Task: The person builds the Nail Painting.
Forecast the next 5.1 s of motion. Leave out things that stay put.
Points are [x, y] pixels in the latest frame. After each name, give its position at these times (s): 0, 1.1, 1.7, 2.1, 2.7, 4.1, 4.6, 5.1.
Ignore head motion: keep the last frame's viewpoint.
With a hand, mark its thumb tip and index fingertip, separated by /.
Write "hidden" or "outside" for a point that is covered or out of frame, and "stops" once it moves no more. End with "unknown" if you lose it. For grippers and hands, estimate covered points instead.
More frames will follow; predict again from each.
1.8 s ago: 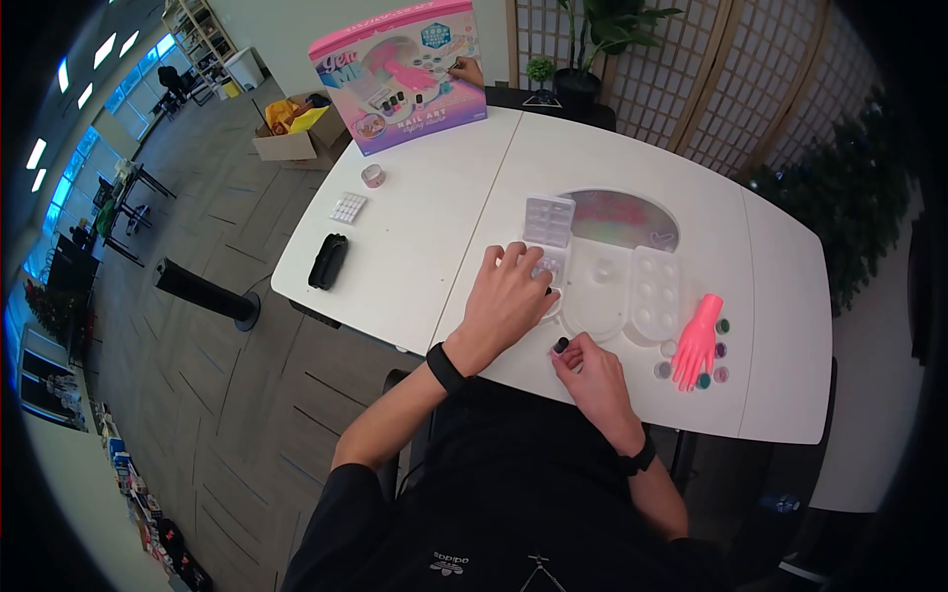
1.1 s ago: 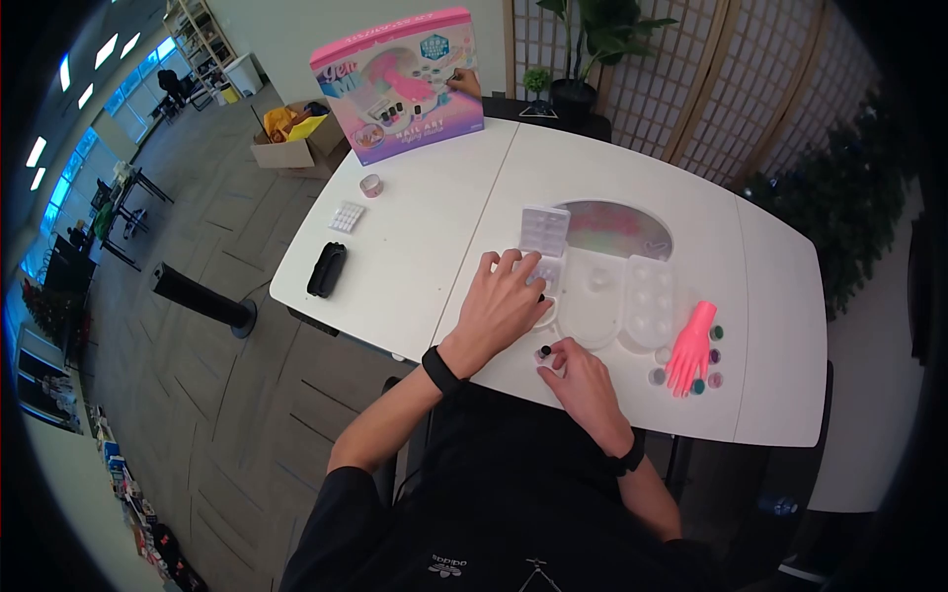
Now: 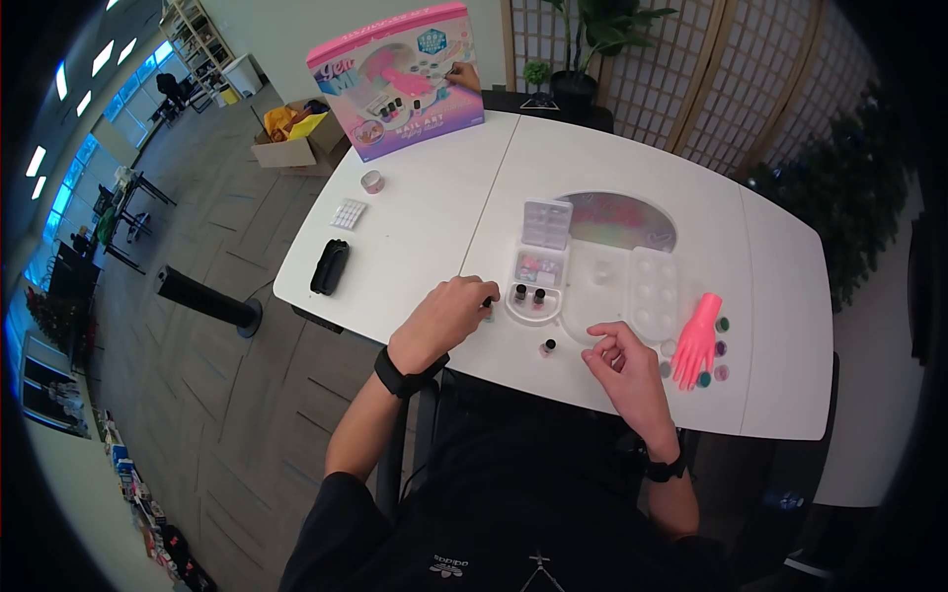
teal nail polish bottle: hidden [583, 317] [625, 334] [633, 357] [625, 358] stops
black-capped nail polish bottle: [487, 303] hidden [561, 284] hidden hidden [551, 296] stops
purple glitter pot: [720, 348] [720, 348] [720, 348] [720, 348] [720, 348] [730, 333] [673, 273] [653, 262]
left hand: [486, 310]/[490, 300] [574, 321]/[579, 303] [550, 290]/[555, 280] [547, 299]/[554, 291] [564, 326]/[576, 297] [640, 431]/[647, 423] [618, 439]/[629, 427] [612, 446]/[623, 433]
right hand: [586, 355]/[590, 335] [577, 332]/[591, 291] [616, 344]/[624, 330] [626, 366]/[636, 352] [621, 367]/[633, 346] [729, 340]/[735, 331] [678, 283]/[679, 267] [657, 271]/[659, 258]

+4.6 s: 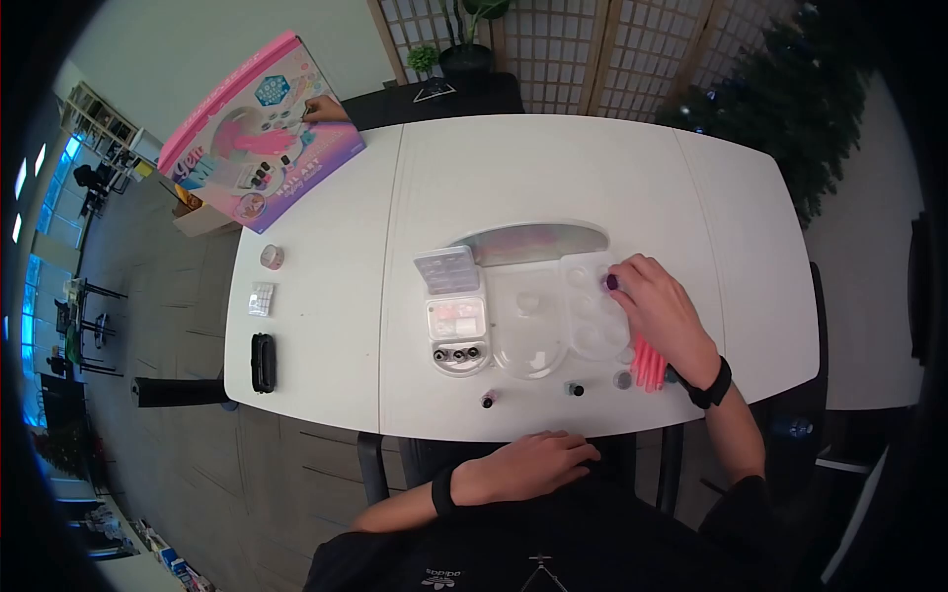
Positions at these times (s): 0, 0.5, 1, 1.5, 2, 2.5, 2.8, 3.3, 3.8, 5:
purple glitter pot: [612, 281] [585, 273] stops
green glitter pot: [683, 307] [683, 307] [683, 307] [684, 308] [686, 308] [641, 283] [608, 274] stops
pink glitter pot: [691, 359] [691, 359] [691, 359] [691, 359] [691, 359] hidden hidden hidden [692, 359] [582, 310]
left hand: [583, 475]/[594, 456] [578, 482]/[590, 462] [571, 481]/[582, 463] [499, 406]/[512, 396] [517, 377]/[529, 353] [528, 380]/[533, 348] stops
right hand: [619, 295]/[617, 274] [592, 287]/[590, 270] [586, 282]/[590, 276] [640, 289]/[638, 275] [689, 319]/[690, 303] [647, 296]/[645, 278] [617, 285]/[613, 269] [628, 291]/[625, 272] [696, 365]/[699, 356] [596, 319]/[595, 313]

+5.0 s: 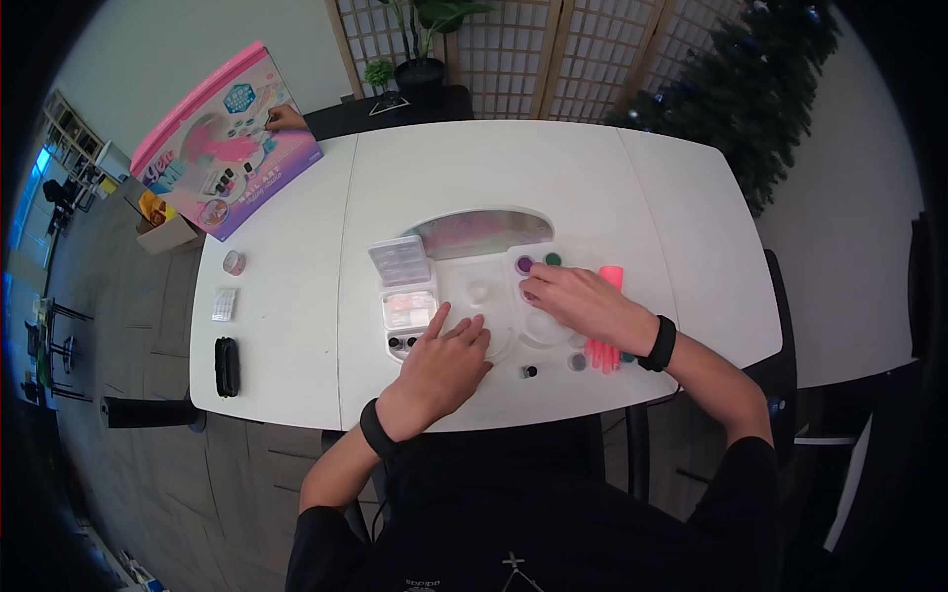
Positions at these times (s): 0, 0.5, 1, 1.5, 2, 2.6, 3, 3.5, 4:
teal glitter pot: [627, 357] [628, 353] [633, 334] [561, 288] stops
silver glitter pot: [576, 361] [576, 361] [576, 361] [576, 361] [576, 361] [563, 350] [564, 350] [563, 356] [553, 332]
right hand: [543, 300]/[542, 295] [637, 357]/[639, 343] [637, 347]/[638, 329] [568, 299]/[568, 285] [583, 327]/[584, 311] [575, 352]/[575, 344] [572, 360]/[572, 346] [578, 371]/[571, 355] [561, 346]/[560, 328]

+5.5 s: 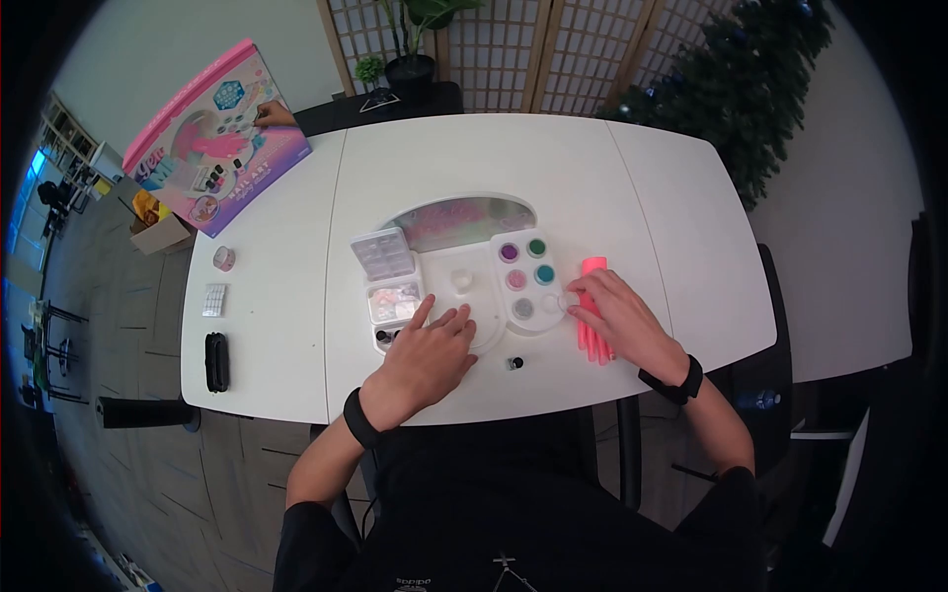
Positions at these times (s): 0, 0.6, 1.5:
pink practice hand: [594, 311] [590, 304] [436, 317]
left hand: [468, 360]/[466, 326] [467, 359]/[466, 328] [478, 310]/[465, 288]
right hand: [575, 313]/[578, 293] [579, 310]/[584, 276] [508, 339]/[487, 263]

